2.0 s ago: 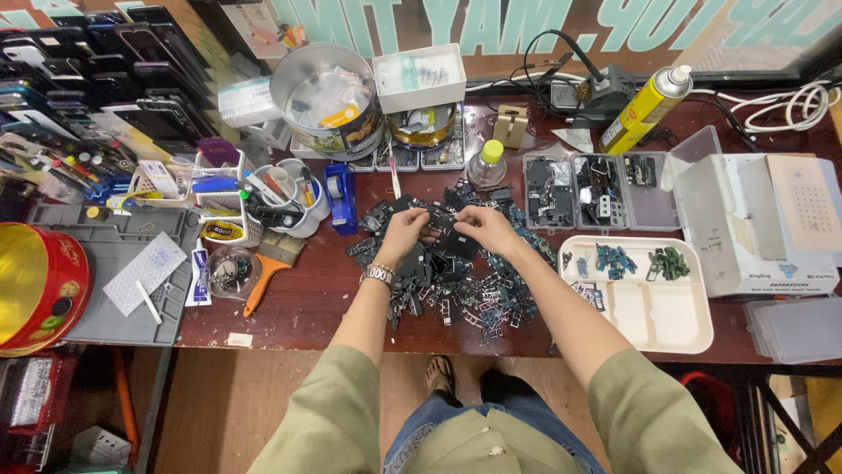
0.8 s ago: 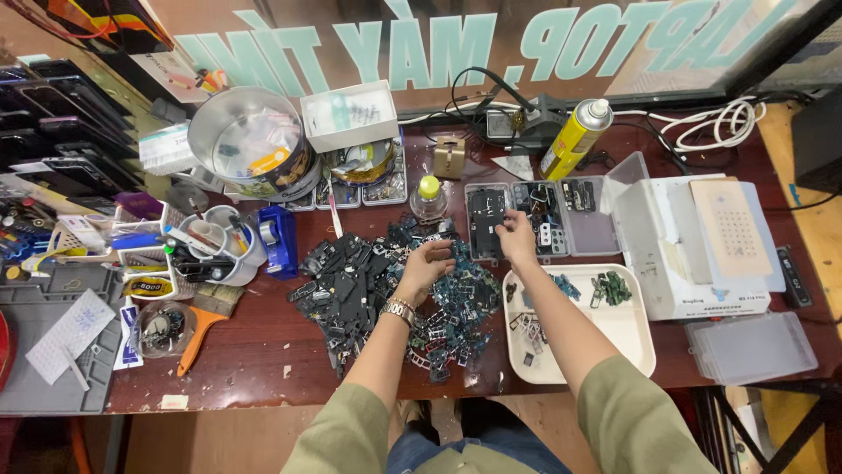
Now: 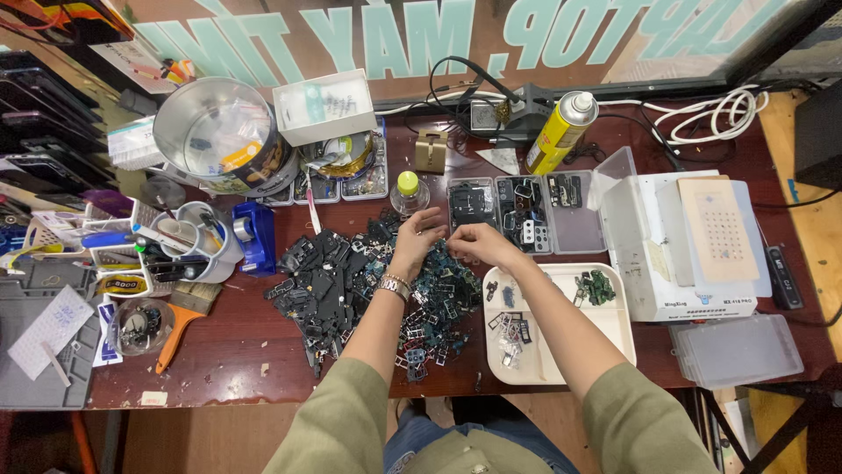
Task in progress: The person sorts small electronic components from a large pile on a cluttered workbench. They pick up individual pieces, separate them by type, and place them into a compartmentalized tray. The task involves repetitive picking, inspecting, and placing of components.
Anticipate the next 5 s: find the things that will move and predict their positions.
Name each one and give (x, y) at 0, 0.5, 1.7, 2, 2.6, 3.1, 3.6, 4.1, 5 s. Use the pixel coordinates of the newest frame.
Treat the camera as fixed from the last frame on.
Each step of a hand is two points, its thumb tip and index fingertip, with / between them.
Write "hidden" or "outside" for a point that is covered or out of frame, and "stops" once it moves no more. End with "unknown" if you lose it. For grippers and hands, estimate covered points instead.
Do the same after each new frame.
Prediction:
small black component: hidden hidden hidden hidden (375, 262) (445, 254) (450, 252) (456, 269) (546, 230)
left hand: (439, 233)/(437, 210) (460, 245)/(460, 235) (311, 282)/(294, 274) (310, 280)/(301, 275) (367, 268)/(369, 262) (391, 264)/(390, 250) (419, 258)/(413, 250) (452, 277)/(451, 272) (526, 253)/(528, 236)
right hand: (449, 245)/(450, 250) (500, 221)/(503, 221) (384, 277)/(384, 272) (382, 283)/(381, 278) (383, 259)/(382, 255) (452, 254)/(450, 246) (456, 251)/(452, 246) (460, 274)/(460, 260) (558, 231)/(557, 216)

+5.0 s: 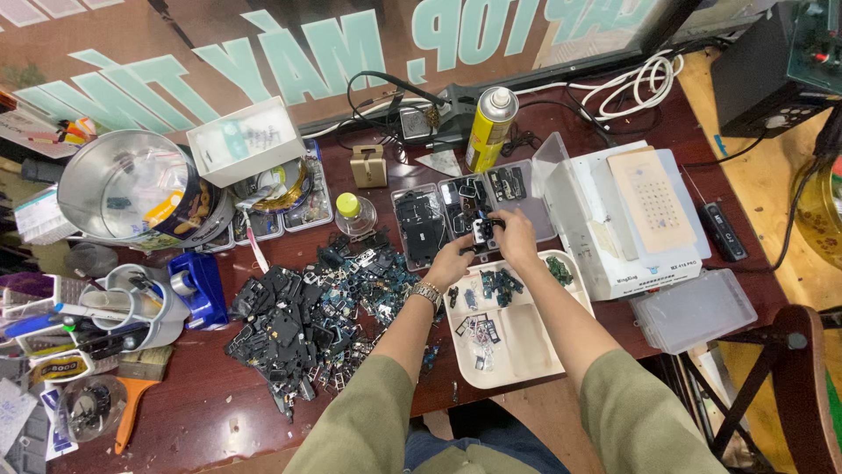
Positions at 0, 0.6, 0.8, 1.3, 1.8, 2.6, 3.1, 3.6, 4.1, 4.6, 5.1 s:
small silver camera bracket: hidden hidden hidden (356, 260) (356, 247) (366, 261) (384, 273) (440, 258) (467, 243) hidden hidden
left hand: (473, 253)/(472, 236) (448, 241)/(450, 235) (393, 246)/(396, 244) (340, 272)/(339, 268) (366, 270)/(361, 262) (358, 269)/(359, 263) (369, 278)/(373, 267) (432, 263)/(431, 252) (452, 259)/(457, 244) (390, 260)/(395, 253) (330, 291)/(338, 284)
right hand: (497, 226)/(493, 212) (477, 226)/(475, 215) (422, 239)/(420, 228) (375, 269)/(376, 251) (395, 272)/(399, 262) (381, 263)/(377, 263) (395, 268)/(395, 269) (445, 261)/(449, 257) (479, 245)/(480, 232) (421, 258)/(423, 248) (387, 307)/(387, 298)

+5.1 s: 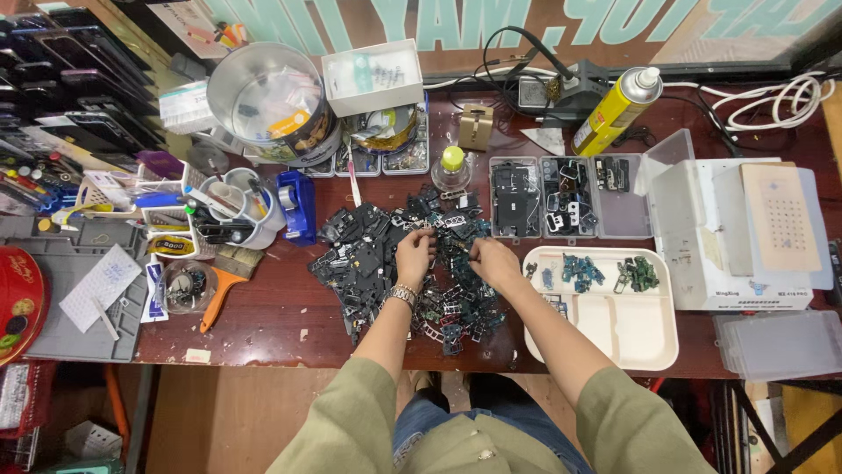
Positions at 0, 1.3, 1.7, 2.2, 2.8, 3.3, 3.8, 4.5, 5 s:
small metal SIM tray: hidden hidden (467, 259) (534, 297) hidden hidden hidden hidden hidden
small black and silver bracket: hidden hidden hidden hidden hidden hidden (461, 294) (469, 268) (491, 262)
left hand: (425, 237)/(433, 233) (461, 267)/(448, 264) (465, 262)/(461, 260) (527, 302)/(531, 299) (452, 290)/(450, 285) (450, 358)/(450, 317) (444, 320)/(437, 296) (456, 272)/(459, 267) (488, 272)/(494, 257)
right hand: (476, 265)/(478, 257) (478, 276)/(481, 267) (476, 261)/(475, 254) (543, 300)/(548, 302) (470, 321)/(467, 307) (476, 309)/(478, 295) (459, 306)/(465, 291) (475, 268)/(476, 263) (504, 261)/(504, 255)

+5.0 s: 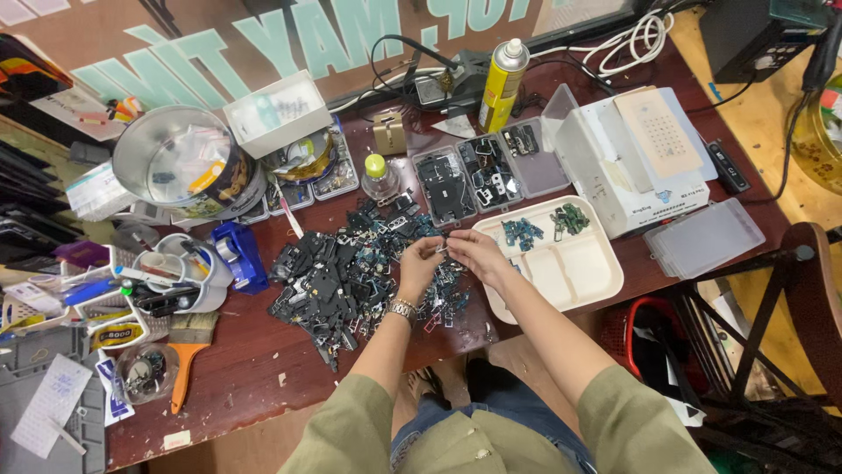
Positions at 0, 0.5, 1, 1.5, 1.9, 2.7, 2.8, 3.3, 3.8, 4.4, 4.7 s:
small black and silver bracket: (442, 245) (495, 201) (503, 187) hidden hidden hidden hidden hidden hidden hidden hidden
narrow black plastic strip: hidden hidden hidden hidden hidden hidden hidden (317, 279) (343, 271) (347, 285) (372, 254)
small black plastic piece: hidden hidden hidden hidden hidden hidden hidden hidden (308, 302) (345, 298) (365, 260)
left hand: (442, 254)/(443, 239) (483, 208)/(483, 199) (484, 209)/(493, 191) (425, 234)/(431, 224) (393, 267)/(400, 258) (301, 296)/(285, 285) (303, 300)/(290, 288) (318, 268)/(320, 264) (330, 324)/(325, 313) (338, 303)/(340, 295) (357, 270)/(356, 252)
right hand: (453, 240)/(452, 235) (503, 206)/(505, 199) (509, 182)/(515, 174) (448, 241)/(445, 235) (438, 264)/(438, 253) (364, 290)/(363, 283) (360, 292)/(359, 285) (335, 281)/(332, 275) (358, 274)/(357, 271) (360, 285)/(360, 280) (380, 260)/(382, 253)

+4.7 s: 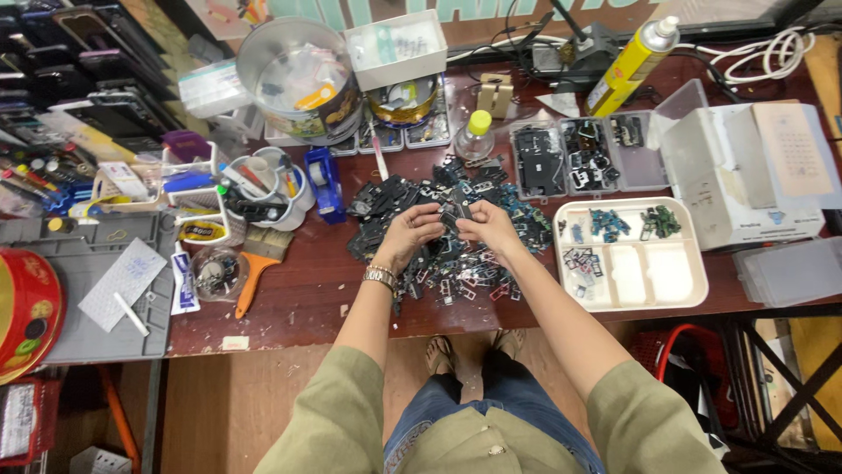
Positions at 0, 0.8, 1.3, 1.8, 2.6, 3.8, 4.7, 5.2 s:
narrow black plastic strip: (462, 212) (562, 193) (619, 179) (632, 167) (624, 161) stops
small black plastic piece: (446, 219) (544, 201) (585, 156) (599, 164) hidden hidden hidden hidden
small black square cover: hidden hidden hidden hidden (474, 219) (457, 212) (583, 175) (587, 147)
left hand: (437, 226)/(437, 209) (538, 205)/(538, 201) (585, 160)/(581, 156) (606, 168)/(602, 164) (467, 217)/(464, 217) (449, 222)/(447, 217) (556, 185)/(558, 176) (566, 185)/(567, 178)
right hand: (460, 222)/(462, 216) (560, 204)/(563, 201) (627, 189)/(623, 188) (632, 168)/(634, 168) (485, 228)/(484, 222) (474, 218)/(470, 216) (590, 172)/(592, 170) (583, 154)/(588, 144)

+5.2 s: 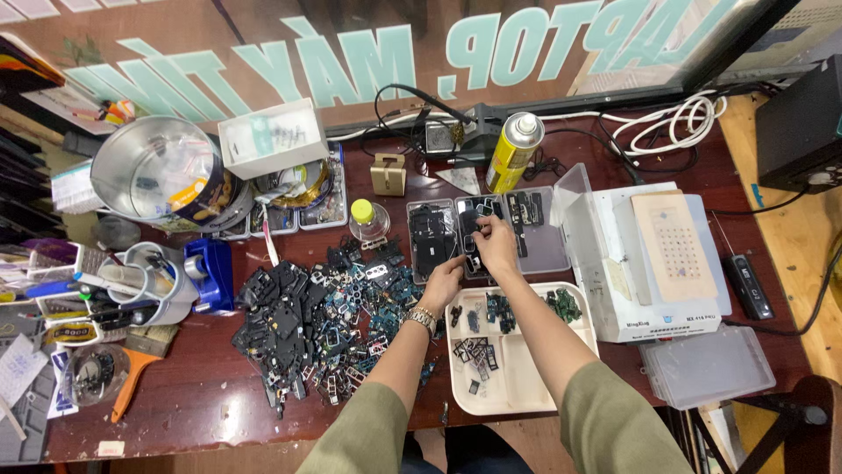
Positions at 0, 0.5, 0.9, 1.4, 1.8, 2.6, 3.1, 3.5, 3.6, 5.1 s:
small rectangular metal frame: hidden hidden hidden hidden hidden (385, 313) (381, 320) (404, 323) (423, 320) (470, 267)
left hand: (460, 268)/(465, 257) (386, 281)/(392, 276) (306, 315)/(310, 313) (326, 337)/(326, 333) (329, 335)/(328, 334) (364, 356)/(356, 344) (364, 326)/(364, 324) (391, 322)/(392, 321) (406, 327)/(405, 324) (455, 268)/(463, 267)
right hand: (476, 234)/(481, 224) (404, 296)/(404, 290) (364, 329)/(366, 318) (354, 330)/(359, 315) (340, 329)/(348, 323) (387, 315)/(393, 314) (387, 321)/(389, 317) (411, 322)/(414, 318) (428, 322)/(432, 317) (474, 267)/(476, 259)

